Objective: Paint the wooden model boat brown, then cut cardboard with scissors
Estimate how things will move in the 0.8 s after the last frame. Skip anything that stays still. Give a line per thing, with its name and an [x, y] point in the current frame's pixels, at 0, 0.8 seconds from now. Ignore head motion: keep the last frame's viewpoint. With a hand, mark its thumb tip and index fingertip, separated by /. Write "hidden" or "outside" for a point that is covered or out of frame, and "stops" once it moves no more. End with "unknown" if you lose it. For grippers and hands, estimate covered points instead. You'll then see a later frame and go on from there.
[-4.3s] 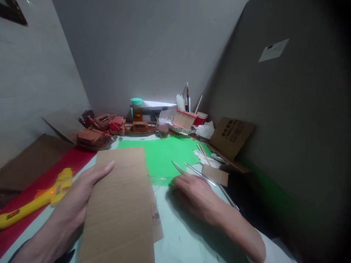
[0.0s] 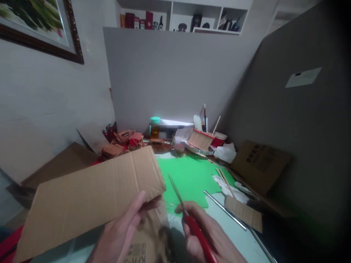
plain cardboard sheet: [96, 197] [106, 198]
left hand: [145, 190]/[153, 192] [153, 201]/[160, 202]

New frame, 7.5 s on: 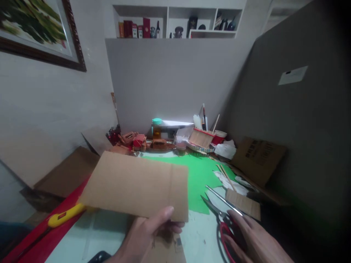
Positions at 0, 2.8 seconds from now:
plain cardboard sheet: [140, 186] [180, 215]
left hand: [171, 205]/[179, 218] [135, 185]/[136, 183]

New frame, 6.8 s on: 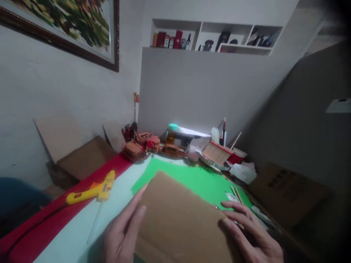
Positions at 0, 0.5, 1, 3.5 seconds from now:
plain cardboard sheet: [178, 225] [189, 234] [182, 220] [198, 216]
left hand: [145, 199]/[145, 187] [143, 191]/[146, 181] [167, 209]/[166, 198] [164, 202]/[158, 185]
right hand: [220, 218]/[219, 221] [212, 215]/[206, 216] [213, 215]/[208, 215] [247, 201]/[243, 193]

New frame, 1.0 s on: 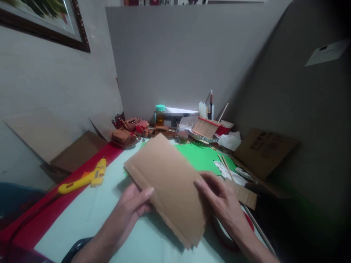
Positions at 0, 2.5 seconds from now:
plain cardboard sheet: [169, 188] [184, 183]
left hand: [153, 182]/[154, 174] [150, 176]/[147, 164]
right hand: [196, 179]/[193, 181] [227, 163]/[225, 158]

